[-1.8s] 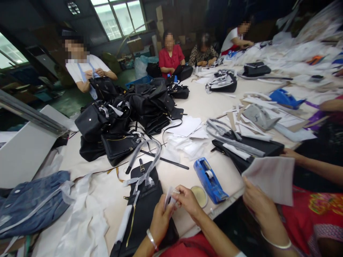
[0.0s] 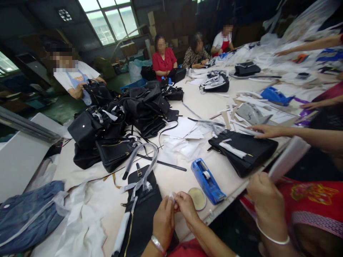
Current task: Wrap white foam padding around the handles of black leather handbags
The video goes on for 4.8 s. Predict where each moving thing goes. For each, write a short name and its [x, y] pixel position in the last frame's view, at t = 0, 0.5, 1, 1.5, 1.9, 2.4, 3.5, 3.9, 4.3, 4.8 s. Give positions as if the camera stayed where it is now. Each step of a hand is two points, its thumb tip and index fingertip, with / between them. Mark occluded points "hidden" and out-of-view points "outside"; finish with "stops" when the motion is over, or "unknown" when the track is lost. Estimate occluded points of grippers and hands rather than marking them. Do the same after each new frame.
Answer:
white foam padding piece: [172, 200] [169, 213] [164, 215] [165, 217] [166, 216] [167, 213] [164, 210] [158, 212] [155, 213] [155, 210]
left hand: [171, 209]/[176, 198] [170, 205]/[171, 200] [169, 206]/[170, 209] [170, 207]/[170, 210] [171, 206]/[171, 210] [172, 206]/[171, 208] [167, 199]/[170, 203] [158, 200]/[162, 204] [152, 212]/[159, 210] [158, 213]/[163, 210]
right hand: [174, 193]/[176, 201] [175, 198]/[174, 202] [211, 189]/[209, 189] [223, 196]/[225, 202] [228, 205]/[228, 211] [179, 205]/[175, 207] [168, 196]/[167, 197] [164, 204]/[165, 200] [162, 213]/[163, 211] [162, 216]/[161, 209]

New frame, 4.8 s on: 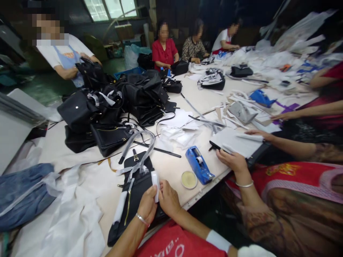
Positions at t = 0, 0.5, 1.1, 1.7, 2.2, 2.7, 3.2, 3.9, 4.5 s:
left hand: [159, 186]/[163, 185] [162, 185]/[162, 185] [163, 186]/[163, 187] [164, 186]/[163, 187] [162, 185]/[161, 188] [164, 191]/[163, 189] [159, 182]/[162, 189] [159, 182]/[163, 187] [122, 193]/[126, 198]
right hand: [160, 190]/[160, 185] [171, 198]/[168, 183] [210, 172]/[211, 176] [215, 181]/[214, 184] [186, 187]/[183, 188] [165, 189]/[160, 188] [165, 185]/[163, 173] [166, 183]/[157, 183] [154, 176]/[157, 170]

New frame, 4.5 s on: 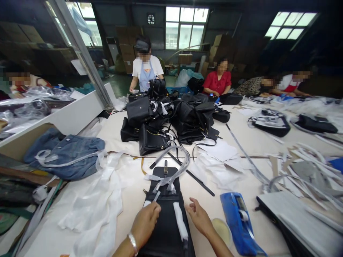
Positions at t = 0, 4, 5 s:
black leather handbag with gold zipper: [154, 140] [154, 211] [154, 225]
right hand: [188, 204]/[189, 198] [177, 196]/[172, 201] [149, 166]/[152, 165]

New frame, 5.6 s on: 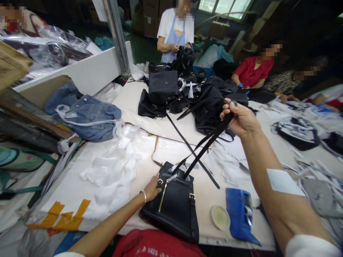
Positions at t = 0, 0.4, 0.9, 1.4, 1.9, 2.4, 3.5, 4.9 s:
black leather handbag with gold zipper: [173, 203] [175, 203] [182, 206] [186, 208] [180, 213] [170, 214] [171, 206] [171, 207]
white foam padding piece: hidden hidden hidden hidden [195, 208] [161, 198] [159, 194] [158, 191]
left hand: [160, 191]/[160, 174] [158, 190]/[157, 187] [168, 202]/[168, 194] [162, 211]/[160, 209] [154, 215]/[154, 203] [152, 201]/[154, 203] [161, 191]/[163, 181] [161, 184]/[166, 178]
right hand: [226, 108]/[226, 103] [191, 154]/[192, 149] [212, 193]/[208, 194] [225, 176]/[221, 174] [203, 202]/[205, 194] [168, 189]/[167, 186] [166, 189]/[166, 191] [169, 179]/[170, 177]

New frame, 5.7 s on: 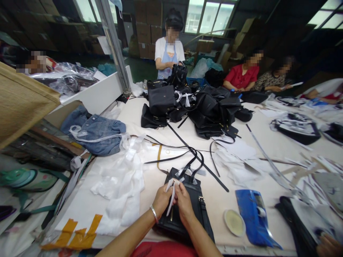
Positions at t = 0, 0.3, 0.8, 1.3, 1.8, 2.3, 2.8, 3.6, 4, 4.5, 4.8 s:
black leather handbag with gold zipper: [183, 208] [184, 208] [185, 207] [188, 207] [188, 210] [188, 212] [191, 214] [197, 215] [195, 215] [189, 218] [188, 215]
white foam padding piece: [171, 196] [172, 195] [178, 190] [182, 192] [179, 201] [177, 200] [176, 202] [182, 202] [180, 203] [176, 202] [174, 201]
left hand: [175, 186]/[178, 185] [176, 190]/[178, 184] [176, 196]/[177, 185] [178, 199]/[183, 196] [184, 198]/[180, 193] [183, 198]/[180, 192] [183, 198]/[178, 190] [189, 198]/[182, 190] [187, 197]/[181, 191] [183, 197]/[178, 191] [180, 194]/[177, 189]
right hand: [176, 186]/[173, 181] [176, 186]/[175, 185] [180, 191]/[182, 193] [186, 194]/[184, 193] [191, 203]/[191, 206] [210, 220]/[213, 224] unknown

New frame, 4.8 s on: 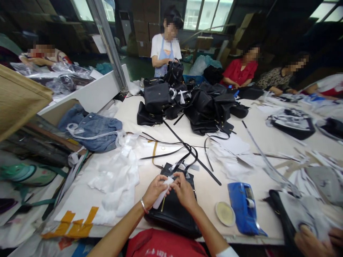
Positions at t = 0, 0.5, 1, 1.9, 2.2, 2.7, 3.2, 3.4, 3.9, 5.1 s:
black leather handbag with gold zipper: [176, 203] [177, 199] [176, 199] [174, 201] [178, 203] [179, 204] [182, 206] [182, 206] [182, 206] [179, 198]
white foam padding piece: [163, 191] [162, 189] [164, 188] [157, 186] [157, 188] [160, 190] [165, 192] stops
left hand: [169, 185]/[167, 180] [167, 180]/[166, 177] [169, 184]/[166, 177] [159, 188]/[163, 190] [161, 196]/[164, 192] [163, 198]/[164, 191] [168, 200]/[167, 195] [166, 198]/[166, 195] [169, 197]/[166, 196] [166, 189]/[164, 192]
right hand: [174, 184]/[173, 179] [173, 181]/[175, 177] [169, 179]/[168, 176] [161, 191]/[161, 186] [159, 198]/[162, 185] [185, 220]/[187, 201] [279, 225]/[276, 226] [271, 229]/[272, 238] [267, 250]/[265, 255] [168, 193]/[171, 180]

